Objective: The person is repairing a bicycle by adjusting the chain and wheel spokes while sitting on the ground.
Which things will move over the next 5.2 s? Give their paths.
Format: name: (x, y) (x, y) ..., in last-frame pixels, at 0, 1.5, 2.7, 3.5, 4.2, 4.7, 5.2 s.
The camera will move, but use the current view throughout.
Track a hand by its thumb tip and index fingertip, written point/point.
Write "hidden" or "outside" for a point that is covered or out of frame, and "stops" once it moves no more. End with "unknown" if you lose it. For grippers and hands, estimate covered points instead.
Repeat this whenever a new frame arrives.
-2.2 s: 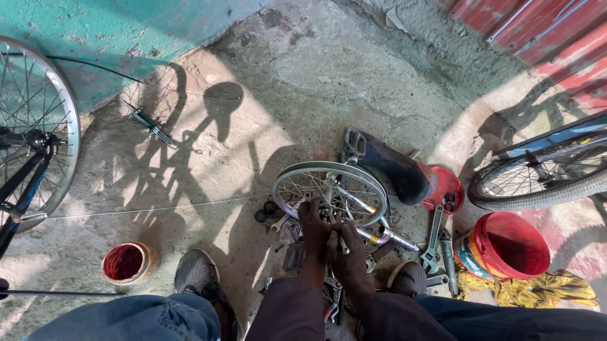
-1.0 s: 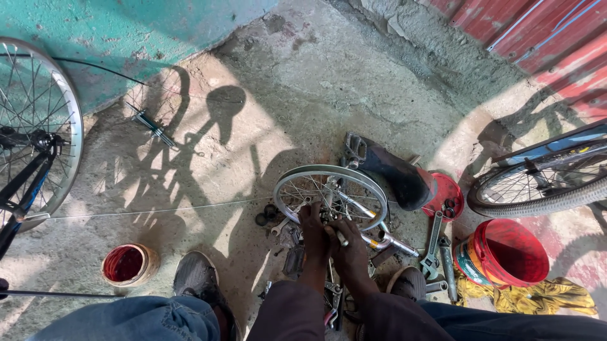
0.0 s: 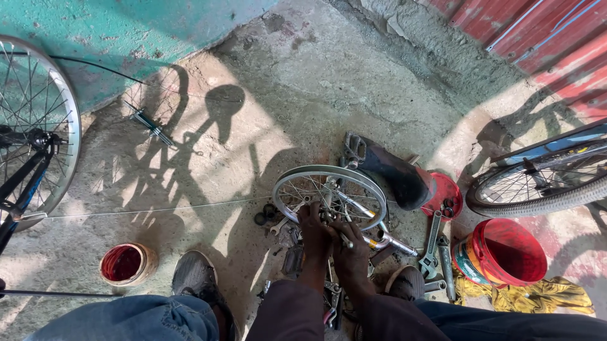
slim metal wrench: (344, 239) (341, 241) (340, 239) (344, 226) (337, 237) (356, 211) (354, 205)
right hand: (330, 232)/(330, 226) (325, 234)/(326, 228) (327, 233)/(328, 229) (328, 223)/(330, 218) (323, 230)/(325, 225) (339, 213)/(343, 211) (338, 203)/(341, 209)

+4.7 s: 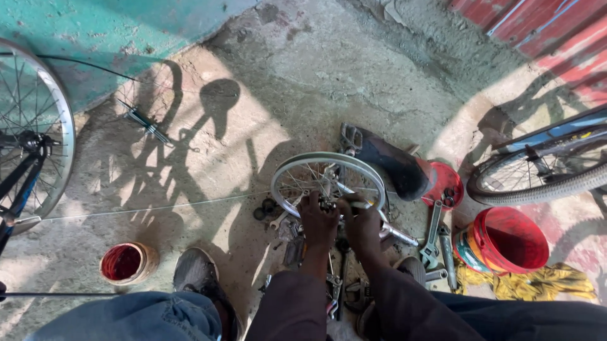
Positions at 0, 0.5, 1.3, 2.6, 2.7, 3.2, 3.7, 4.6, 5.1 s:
slim metal wrench: (356, 204) (353, 197) (341, 222) (344, 223) (341, 225) (351, 184) (338, 222) (350, 214) (349, 215)
left hand: (338, 209)/(324, 195) (346, 205)/(324, 197) (329, 214)/(322, 196) (330, 211)/(321, 196) (332, 210)/(322, 194) (337, 207)/(321, 196) (328, 213)/(320, 195) (338, 214)/(320, 203) (318, 212)/(321, 210)
right hand: (339, 206)/(342, 204) (337, 196)/(341, 202) (324, 216)/(325, 214) (324, 216)/(326, 213) (321, 217)/(326, 215) (345, 183)/(346, 188) (321, 216)/(326, 213) (339, 214)/(340, 213) (334, 218)/(334, 216)

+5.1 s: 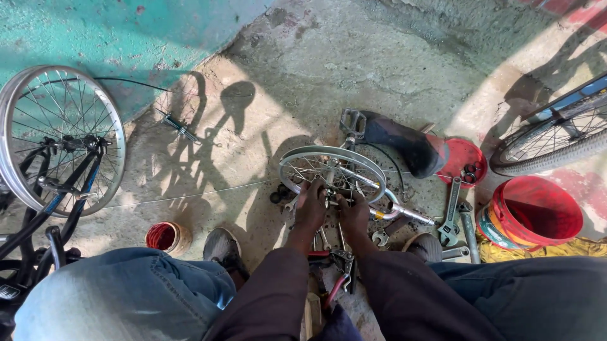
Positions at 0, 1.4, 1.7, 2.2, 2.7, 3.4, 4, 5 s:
slim metal wrench: (352, 192) (345, 196) (342, 198) (341, 198) (339, 197) (342, 197) (343, 197) (361, 204)
left hand: (322, 190)/(324, 188) (322, 191)/(324, 188) (322, 189)/(317, 199) (320, 185)/(314, 199) (317, 188)/(315, 194) (296, 193)/(304, 196) (320, 191)/(321, 183) (320, 199)/(311, 196)
right hand: (337, 195)/(338, 194) (335, 197)/(336, 193) (332, 199)/(333, 196) (331, 200)/(331, 197) (330, 200)/(331, 196) (333, 198)/(335, 195) (335, 198)/(339, 196) (357, 206)/(359, 204)

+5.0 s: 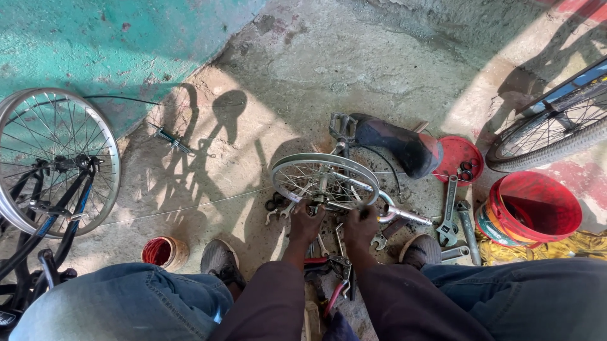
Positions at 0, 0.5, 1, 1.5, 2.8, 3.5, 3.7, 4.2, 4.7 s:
small spoked wheel with fork and pedals: (325, 181) (323, 180) (325, 179) (326, 178) (322, 196) (320, 191) (323, 190) (331, 174) (332, 173)
slim metal wrench: (358, 208) (344, 217) hidden hidden (342, 214) (382, 200) (379, 204) (345, 218) hidden
left hand: (318, 206)/(310, 203) (319, 203)/(312, 203) (298, 208)/(305, 213) (301, 214)/(307, 217) (296, 202)/(298, 205) (314, 193)/(304, 199) (320, 200)/(305, 201) (325, 186)/(310, 187) (329, 186)/(318, 186)
right hand: (354, 211)/(357, 209) (346, 220)/(344, 221) (323, 214)/(328, 216) (325, 202)/(327, 209) (333, 212)/(339, 219) (373, 188)/(378, 190) (368, 193)/(379, 197) (344, 217)/(345, 216) (339, 218)/(349, 215)

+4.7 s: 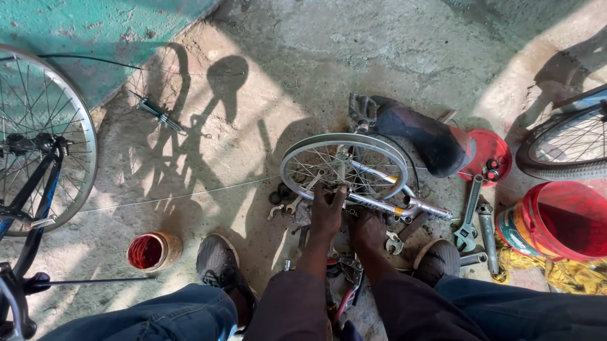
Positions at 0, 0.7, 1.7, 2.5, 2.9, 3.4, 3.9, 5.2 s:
small spoked wheel with fork and pedals: (343, 170) (346, 168) (346, 152) (343, 156) (348, 168) (345, 174) (319, 121) (324, 170)
slim metal wrench: hidden hidden (358, 242) (354, 243) (379, 220) (361, 226) (354, 191) (376, 240)
left hand: (339, 187)/(324, 181) (340, 186)/(325, 182) (344, 164)/(332, 164) (341, 175)/(334, 170) (344, 190)/(325, 178) (346, 202)/(326, 182) (328, 156)/(312, 136) (287, 164)/(305, 165)
right hand: (345, 218)/(355, 213) (339, 242)/(340, 230) (351, 240)/(354, 237) (356, 245)/(366, 250) (405, 199)/(400, 208) (381, 201)/(375, 207) (376, 154)/(362, 169) (359, 219)/(354, 220)

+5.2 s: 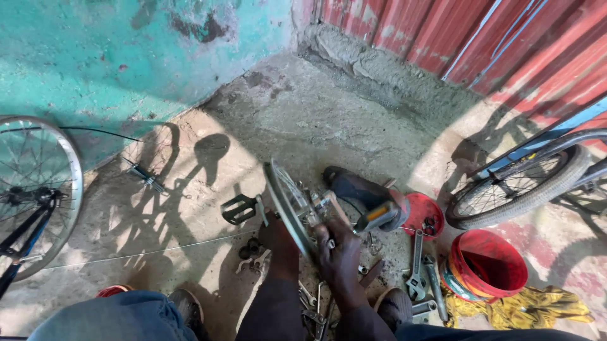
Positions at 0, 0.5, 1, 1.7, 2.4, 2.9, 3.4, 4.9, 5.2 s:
small spoked wheel with fork and pedals: (296, 208) (313, 256) (319, 261) (307, 257) (308, 259) (306, 259) (302, 258) (313, 257) (315, 258)
slim metal wrench: (331, 243) (376, 228) (368, 246) (343, 242) (336, 243) (343, 243) (336, 252) (336, 219) (340, 219)
left hand: (266, 210)/(281, 213) (282, 226)/(288, 233) (292, 225)/(290, 226) (281, 222)/(276, 229) (280, 223)/(277, 229) (278, 224)/(277, 229) (278, 225)/(276, 235) (286, 225)/(287, 230) (287, 225)/(288, 229)
right hand: (319, 226)/(316, 233) (383, 217)/(361, 234) (380, 231)/(357, 247) (365, 225)/(349, 233) (354, 227)/(339, 237) (350, 232)/(365, 230) (329, 247)/(342, 254) (336, 237)/(337, 243) (347, 234)/(348, 242)

